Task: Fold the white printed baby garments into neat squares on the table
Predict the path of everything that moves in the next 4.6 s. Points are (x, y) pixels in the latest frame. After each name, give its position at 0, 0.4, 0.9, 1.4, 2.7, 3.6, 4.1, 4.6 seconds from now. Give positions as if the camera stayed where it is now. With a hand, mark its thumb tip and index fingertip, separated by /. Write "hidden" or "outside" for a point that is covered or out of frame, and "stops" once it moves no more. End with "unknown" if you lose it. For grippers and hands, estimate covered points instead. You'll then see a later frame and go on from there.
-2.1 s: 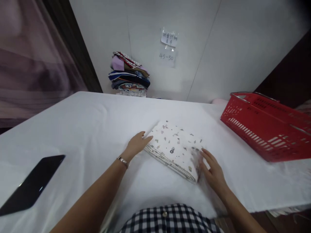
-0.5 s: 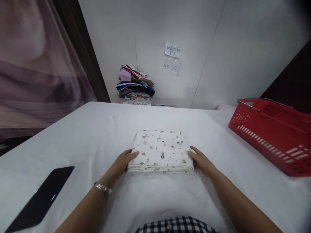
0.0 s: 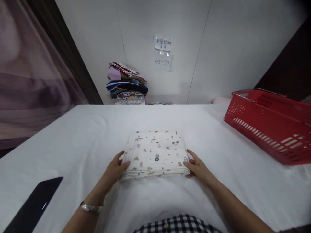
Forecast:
folded white printed baby garments: (155, 153) (155, 155) (156, 156) (159, 156) (158, 162) (160, 159) (152, 163) (153, 161)
left hand: (130, 160)/(124, 152) (132, 150)/(125, 139) (143, 151)/(138, 140) (150, 148)/(144, 138) (131, 152)/(132, 153) (126, 149)/(132, 153) (131, 151)/(135, 154) (134, 152)/(137, 151)
right hand: (184, 162)/(187, 150) (178, 151)/(178, 136) unknown

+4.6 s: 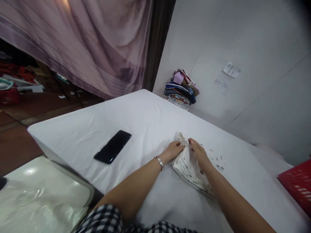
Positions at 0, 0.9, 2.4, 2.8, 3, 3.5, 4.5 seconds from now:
folded white printed baby garments: (200, 166) (199, 164) (195, 163) (203, 165) (205, 166) (207, 167) (205, 165)
left hand: (185, 147)/(185, 148) (181, 148)/(180, 149) (184, 146)/(179, 138) (228, 201)/(229, 178) (229, 193)/(230, 179) (227, 195)/(233, 183) (220, 191)/(233, 186)
right hand: (191, 142)/(189, 138) (222, 162)/(225, 158) unknown

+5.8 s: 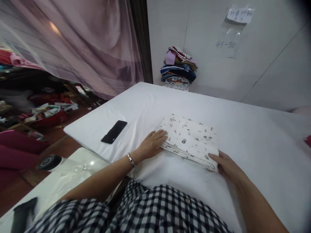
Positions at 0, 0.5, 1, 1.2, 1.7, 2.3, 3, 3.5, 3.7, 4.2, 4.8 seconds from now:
left hand: (163, 148)/(168, 138) (166, 148)/(169, 139) (176, 148)/(178, 144) (176, 148)/(177, 144) (174, 146)/(172, 147) (168, 145)/(172, 143) (165, 152)/(170, 145) (163, 149)/(168, 147) (166, 150)/(168, 145) (176, 144)/(175, 134) (174, 145)/(175, 134)
right hand: (209, 153)/(206, 150) (215, 151)/(219, 143) (205, 161)/(203, 153) (204, 160)/(201, 153) (205, 158)/(201, 156) (207, 156)/(204, 158) (204, 162)/(199, 155) (205, 161)/(199, 159) (203, 163)/(199, 160) (201, 155)/(203, 163) (193, 136)/(198, 128)

